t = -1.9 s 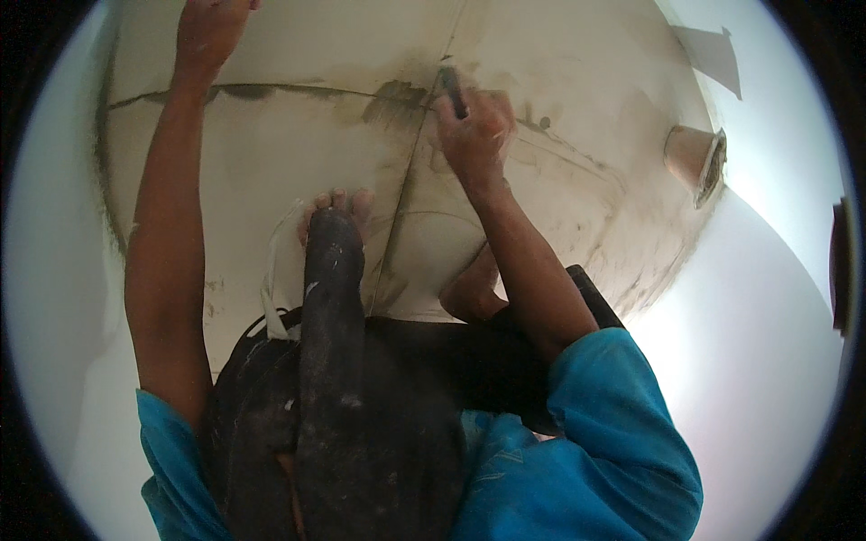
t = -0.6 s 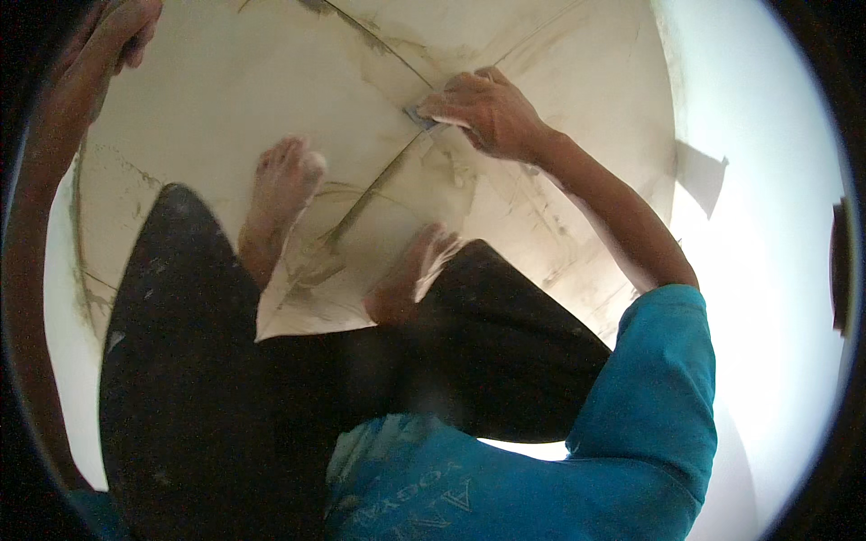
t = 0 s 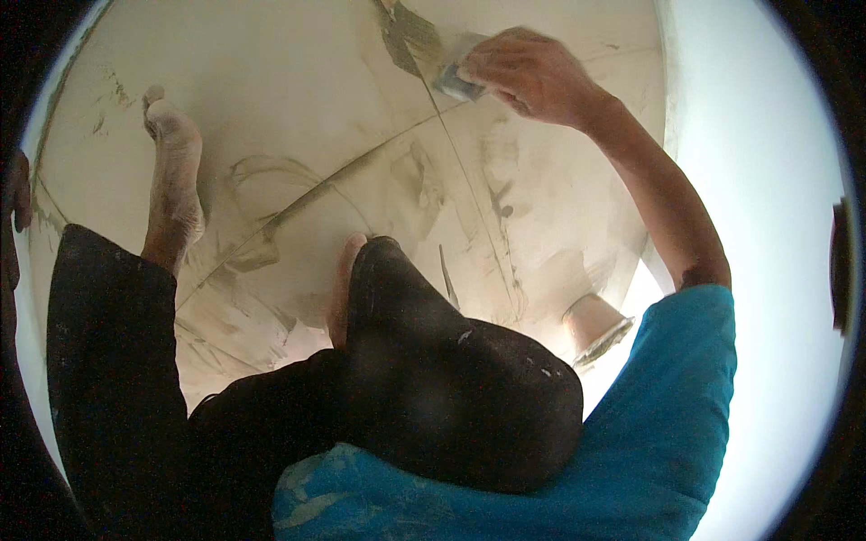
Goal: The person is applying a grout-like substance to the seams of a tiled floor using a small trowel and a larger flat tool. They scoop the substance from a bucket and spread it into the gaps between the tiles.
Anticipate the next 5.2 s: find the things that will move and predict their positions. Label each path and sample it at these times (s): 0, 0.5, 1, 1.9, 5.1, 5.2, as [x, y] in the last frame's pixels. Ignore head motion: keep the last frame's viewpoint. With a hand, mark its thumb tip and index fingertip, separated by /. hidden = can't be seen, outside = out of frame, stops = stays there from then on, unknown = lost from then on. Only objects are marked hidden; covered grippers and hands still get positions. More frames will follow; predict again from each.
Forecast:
gray rectangular grout spreader: [457, 73] [426, 121] [444, 126] hidden hidden outside
left hand: [89, 86]/[96, 103] [129, 136]/[144, 114] [67, 180]/[101, 111] [102, 144]/[108, 126] unknown
right hand: [491, 73]/[460, 52] [451, 116]/[424, 104] [479, 120]/[448, 98] outside outside outside

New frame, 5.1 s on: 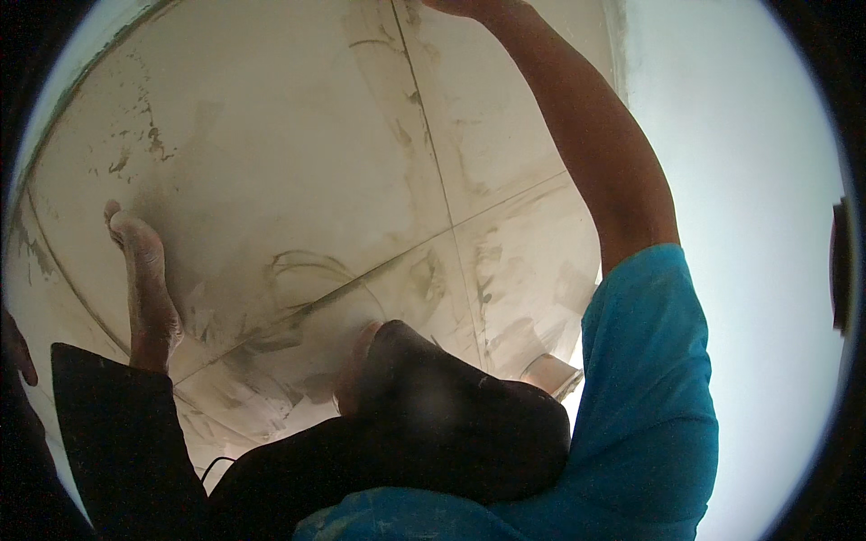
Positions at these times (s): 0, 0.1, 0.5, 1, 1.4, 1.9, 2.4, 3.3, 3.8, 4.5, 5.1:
gray rectangular grout spreader: hidden [382, 17] [454, 109] [428, 115] [408, 119] [445, 185] [478, 249] [567, 230] [615, 218] [552, 198] [581, 160]
metal putty knife: hidden hidden hidden hidden hidden hidden [165, 66] [492, 232] [498, 188] [483, 185] [530, 216]
right hand: outside [414, 15]/outside [479, 127]/[459, 108] [451, 18]/outside [448, 124]/[416, 104] [432, 51]/[417, 36] [486, 268]/[483, 244] [568, 249]/[601, 236] [610, 254]/[619, 216] [539, 223]/[581, 197] [557, 191]/[592, 183]

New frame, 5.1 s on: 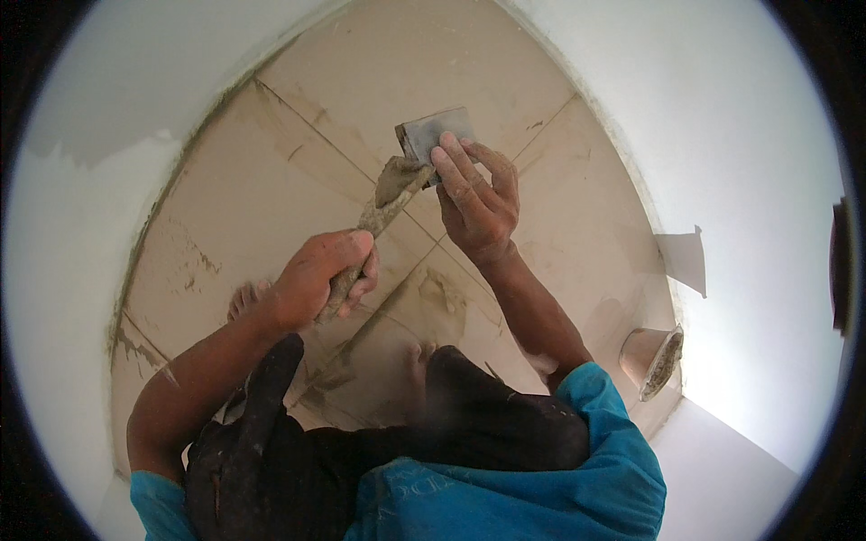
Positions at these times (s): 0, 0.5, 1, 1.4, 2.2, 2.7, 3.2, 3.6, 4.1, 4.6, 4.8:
gray rectangular grout spreader: [433, 142] [464, 146] [436, 163] [469, 157] [393, 232] [431, 202] [301, 82] [256, 91] [287, 65] [270, 105] [279, 77]
metal putty knife: [383, 207] [382, 193] [380, 197] [376, 196] [360, 201] [326, 218] [151, 317] [142, 347] [138, 326] [142, 325] [134, 322]
left hand: [361, 234]/[364, 275] [366, 232]/[358, 258] [359, 235]/[345, 263] [354, 230]/[346, 262] [331, 221]/[342, 175] [295, 243]/[306, 214] [158, 333]/[177, 341] [149, 354]/[166, 358] [144, 339]/[165, 344] stops
right hand: [445, 173]/[440, 154] [472, 173]/[479, 147] [440, 194]/[444, 164] [469, 185]/[473, 163] [422, 218]/[393, 196] [461, 201]/[415, 185] [311, 77]/[307, 67] [275, 83]/[257, 75] [294, 70]/[296, 56] [277, 95]/[266, 91] [275, 72]/[263, 68]

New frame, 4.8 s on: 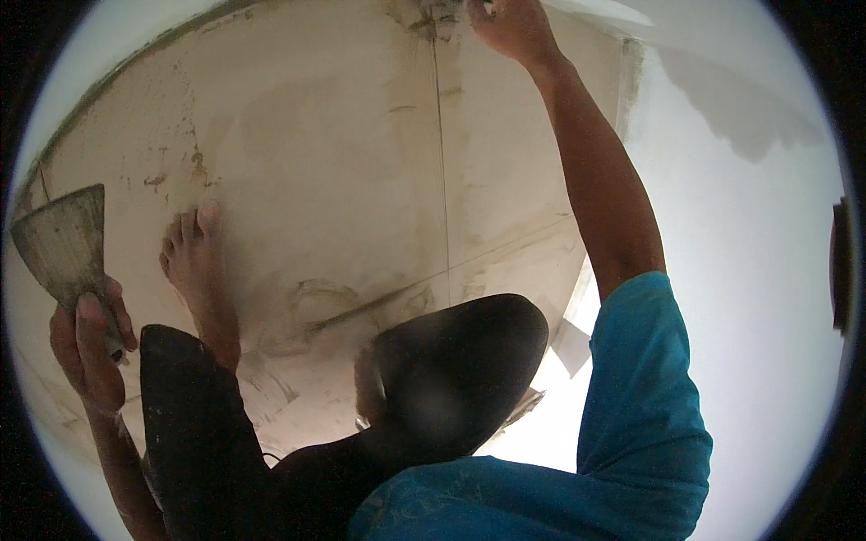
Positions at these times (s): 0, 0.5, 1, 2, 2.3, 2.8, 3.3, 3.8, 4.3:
gray rectangular grout spreader: [460, 7] [441, 23] [429, 22] [453, 28] [431, 68] [463, 68] [422, 60] [470, 37] [515, 20]
metal putty knife: [68, 252] [67, 255] [63, 259] [71, 248] [60, 256] [60, 259] [61, 250] [64, 253] [60, 269]
left hand: [86, 297]/[112, 291] [88, 297]/[111, 291] [87, 297]/[110, 286] [117, 284]/[123, 268] [141, 274]/[139, 259] [191, 238]/[180, 225] [201, 229]/[190, 210] [195, 229]/[186, 209] [201, 227]/[193, 203]
right hand: outside [474, 34]/[457, 11] [434, 5]/outside [472, 5]/outside [463, 71]/[434, 52] [495, 66]/[478, 44] [452, 73]/[429, 54] [474, 9]/outside [494, 12]/outside

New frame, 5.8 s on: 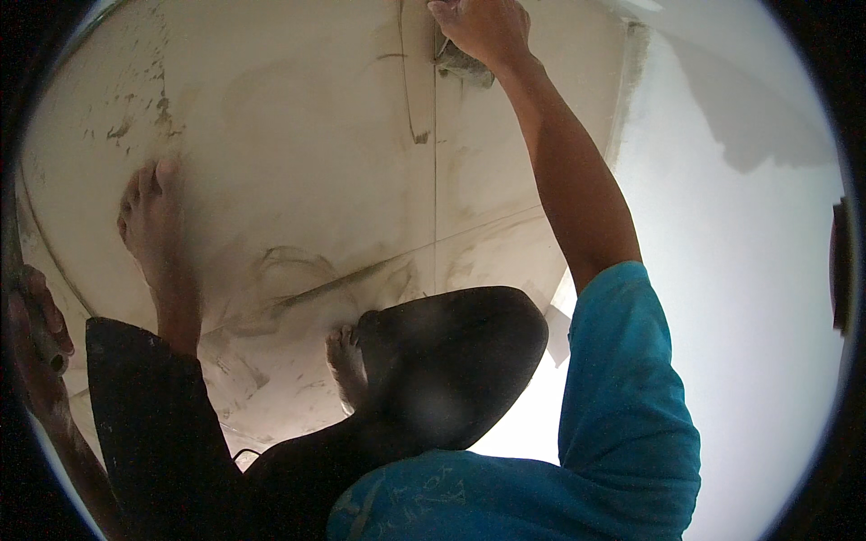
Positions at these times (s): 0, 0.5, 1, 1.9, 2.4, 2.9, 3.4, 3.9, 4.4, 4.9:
gray rectangular grout spreader: [464, 64] [464, 64] [472, 41] [459, 2] [427, 171] [568, 108] [452, 61] outside [387, 19] outside
metal putty knife: hidden hidden hidden [32, 232] [127, 123] [297, 88] [302, 93] [275, 37] [262, 64] [209, 91]
left hand: [161, 198]/[159, 161] [168, 193]/[162, 158] [164, 199]/[157, 168] [169, 197]/[165, 165] [160, 197]/[155, 170] [231, 206]/[240, 152] [232, 155]/[238, 175] [195, 103]/[223, 151] [191, 175]/[194, 111] [128, 152]/[143, 128]
right hand: outside [518, 30]/[521, 5] [491, 53]/[485, 21] outside [460, 180]/[438, 160] [538, 155]/[589, 110] [496, 113]/[465, 50] [557, 58]/[554, 4] [404, 98]/outside [517, 9]/outside

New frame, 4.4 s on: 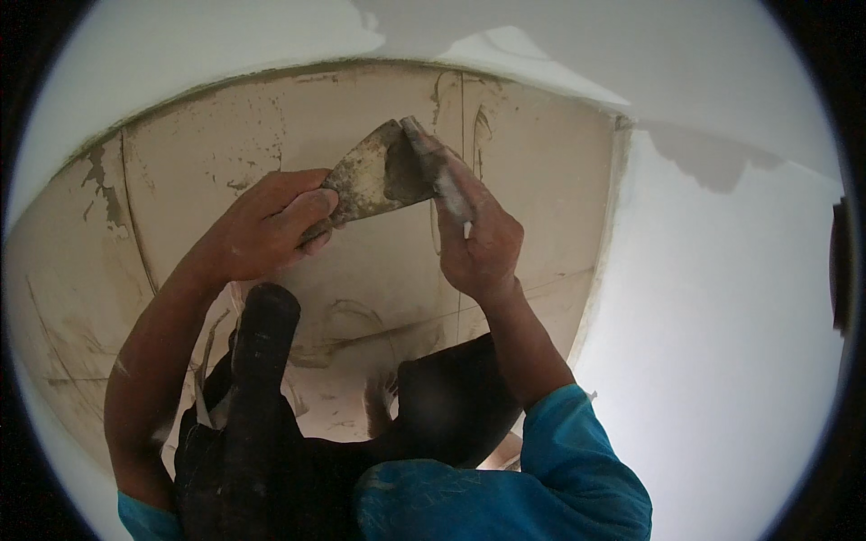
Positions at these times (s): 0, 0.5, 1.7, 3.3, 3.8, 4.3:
gray rectangular grout spreader: [436, 165] [519, 109] [458, 254] [493, 113] [486, 103] [471, 112]
metal putty knife: [374, 177] [328, 178] [269, 142] hidden hidden hidden
left hand: [330, 226]/[331, 191] [280, 200]/[273, 185] [232, 183]/[229, 174] [157, 422]/[161, 400] unknown
right hand: [442, 205]/[449, 152] [517, 126]/[524, 113] [475, 265]/[453, 257] [498, 128]/[502, 102] [509, 121]/[494, 106] [467, 108]/[465, 90]

